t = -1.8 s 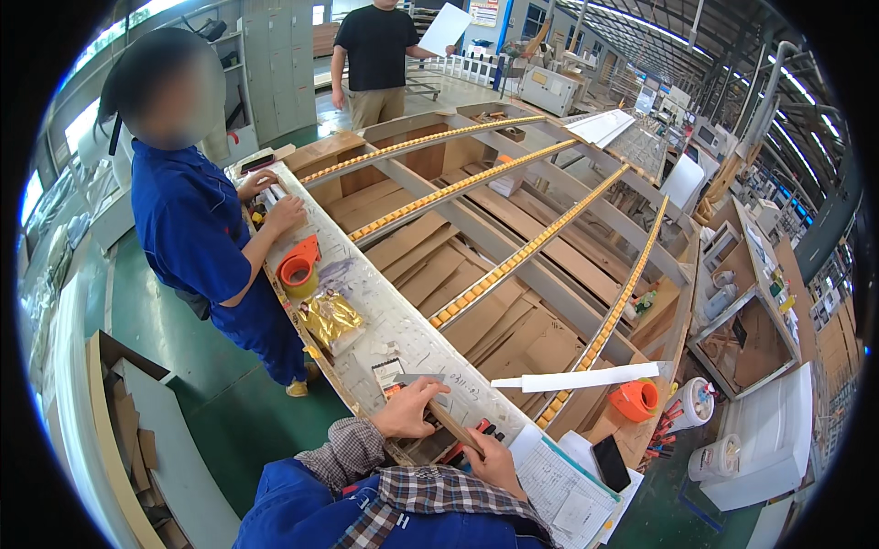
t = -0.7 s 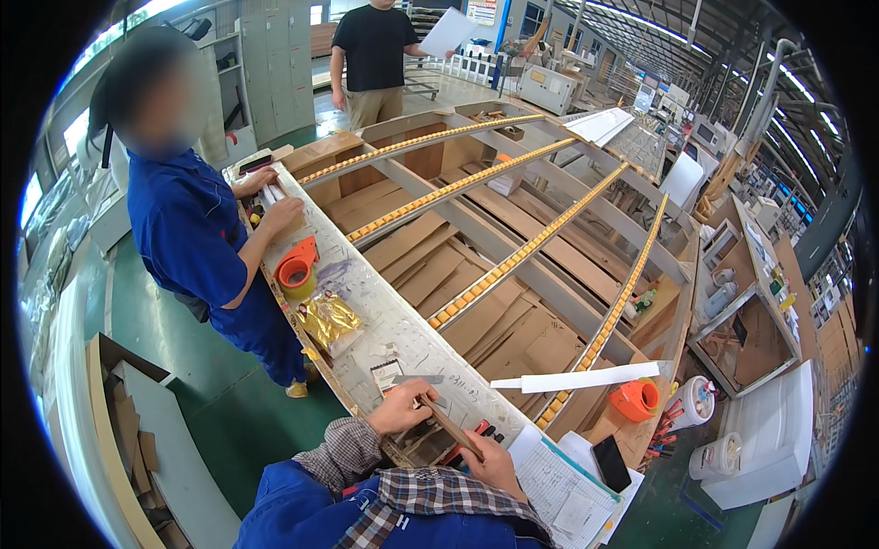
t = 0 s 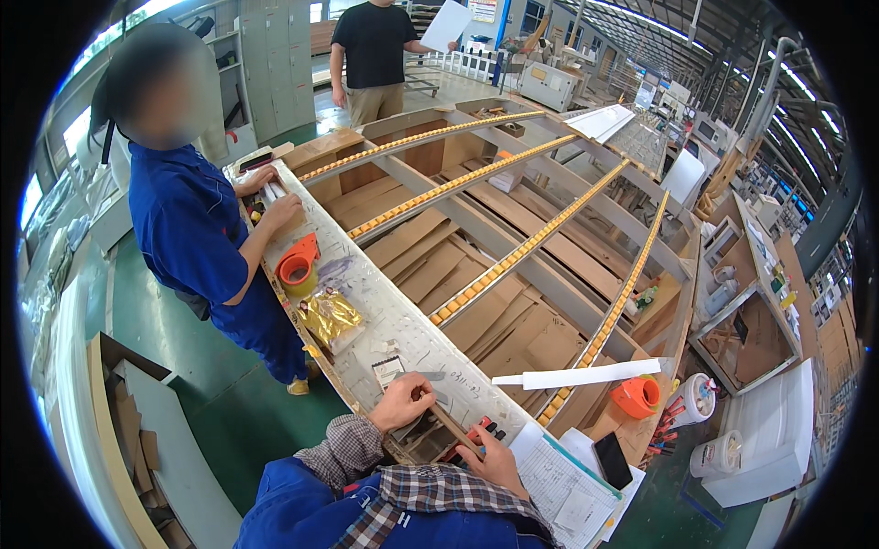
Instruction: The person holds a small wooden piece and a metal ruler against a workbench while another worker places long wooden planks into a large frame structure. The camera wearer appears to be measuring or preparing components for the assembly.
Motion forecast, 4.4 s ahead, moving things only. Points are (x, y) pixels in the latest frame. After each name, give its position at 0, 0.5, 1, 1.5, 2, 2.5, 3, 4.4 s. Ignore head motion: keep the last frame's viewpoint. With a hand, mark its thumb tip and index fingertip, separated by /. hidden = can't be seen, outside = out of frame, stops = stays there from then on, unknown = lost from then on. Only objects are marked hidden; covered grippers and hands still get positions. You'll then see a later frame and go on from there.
small brown wooden strip: (452, 425) (452, 428) (450, 426) (450, 424) (452, 425) (448, 427) (437, 424) (433, 425)
left hand: (434, 398)/(426, 395) (434, 393)/(428, 390) (432, 387)/(423, 392) (435, 382)/(426, 387) (437, 389)/(426, 392) (431, 385)/(418, 387) (424, 380)/(406, 395) (425, 386)/(413, 389)

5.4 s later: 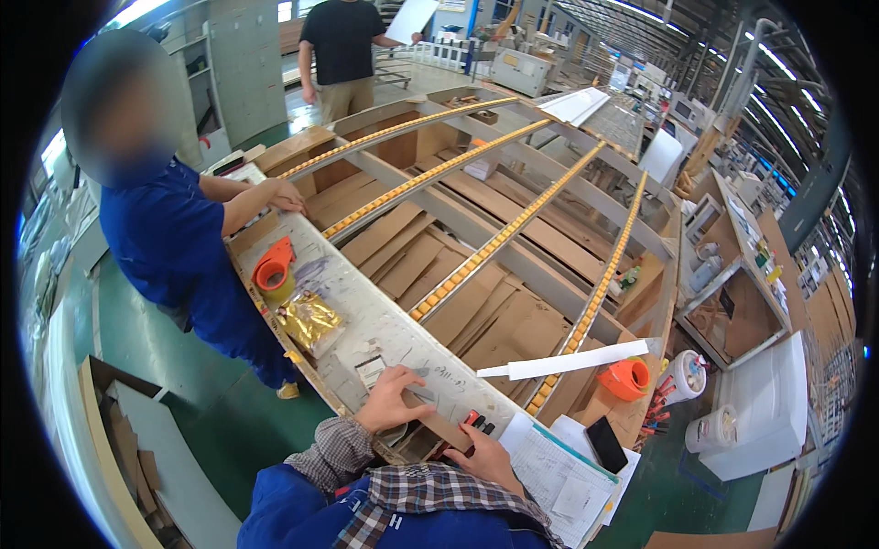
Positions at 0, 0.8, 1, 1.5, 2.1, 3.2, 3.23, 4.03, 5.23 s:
left hand: (430, 408)/(421, 387) (428, 394)/(417, 393) (424, 391)/(410, 391) (428, 389)/(404, 393) (425, 393)/(407, 392) (417, 388)/(411, 389) stops
right hand: (444, 453)/(460, 426) (446, 451)/(461, 428) (446, 452)/(461, 429) (440, 455)/(476, 413) (449, 459)/(469, 417) (440, 457)/(460, 423) stops

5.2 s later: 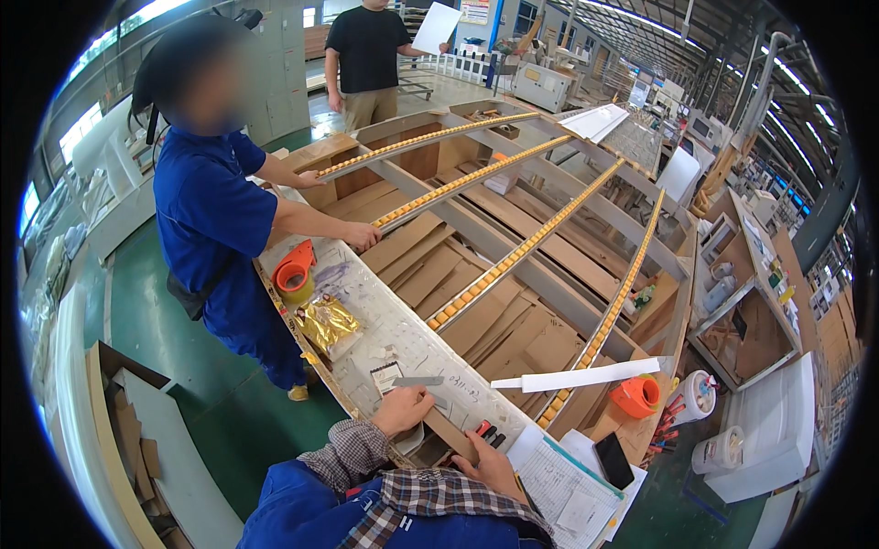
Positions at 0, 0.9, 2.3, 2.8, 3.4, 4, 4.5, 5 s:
left hand: (432, 397)/(424, 397) (438, 423)/(442, 407) (431, 432)/(443, 408) (432, 431)/(442, 407) (430, 397)/(419, 386) (434, 404)/(428, 401) stops

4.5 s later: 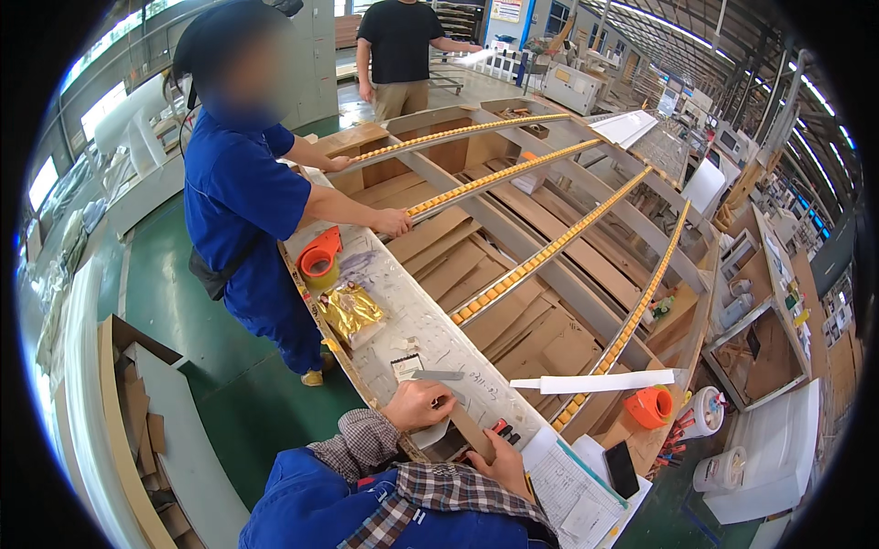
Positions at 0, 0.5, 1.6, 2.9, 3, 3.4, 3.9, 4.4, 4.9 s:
right hand: (466, 454)/(485, 430) (465, 455)/(485, 429) (475, 455)/(488, 429) (485, 452)/(495, 431) stops

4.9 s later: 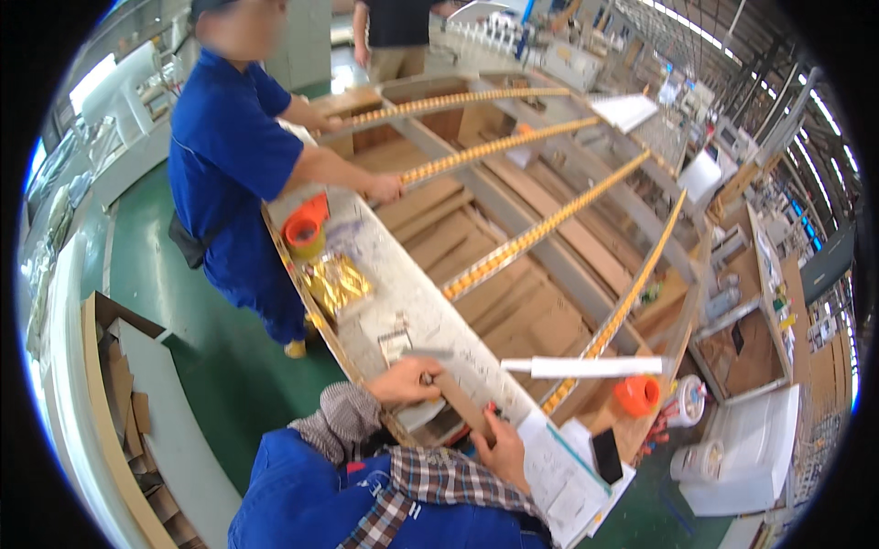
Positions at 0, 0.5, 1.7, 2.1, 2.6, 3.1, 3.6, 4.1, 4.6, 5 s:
left hand: (437, 392)/(444, 377) (439, 384)/(442, 376) (435, 384)/(429, 377) (415, 376)/(418, 367) (409, 377)/(422, 364) (408, 374)/(420, 357) (411, 377)/(422, 356) (431, 384)/(426, 365) (436, 385)/(429, 368) (438, 391)/(434, 371)

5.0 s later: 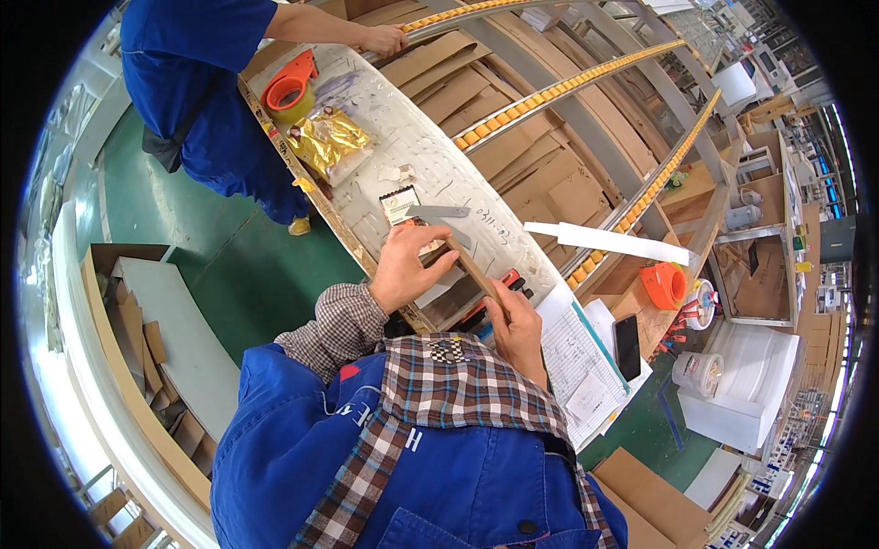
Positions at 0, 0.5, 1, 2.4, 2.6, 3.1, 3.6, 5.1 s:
left hand: (453, 257)/(448, 234) (456, 259)/(447, 235) (459, 258)/(449, 233) (463, 258)/(460, 233) (462, 264)/(461, 232) (448, 256)/(452, 228) (453, 259)/(457, 225) (435, 249)/(448, 221)

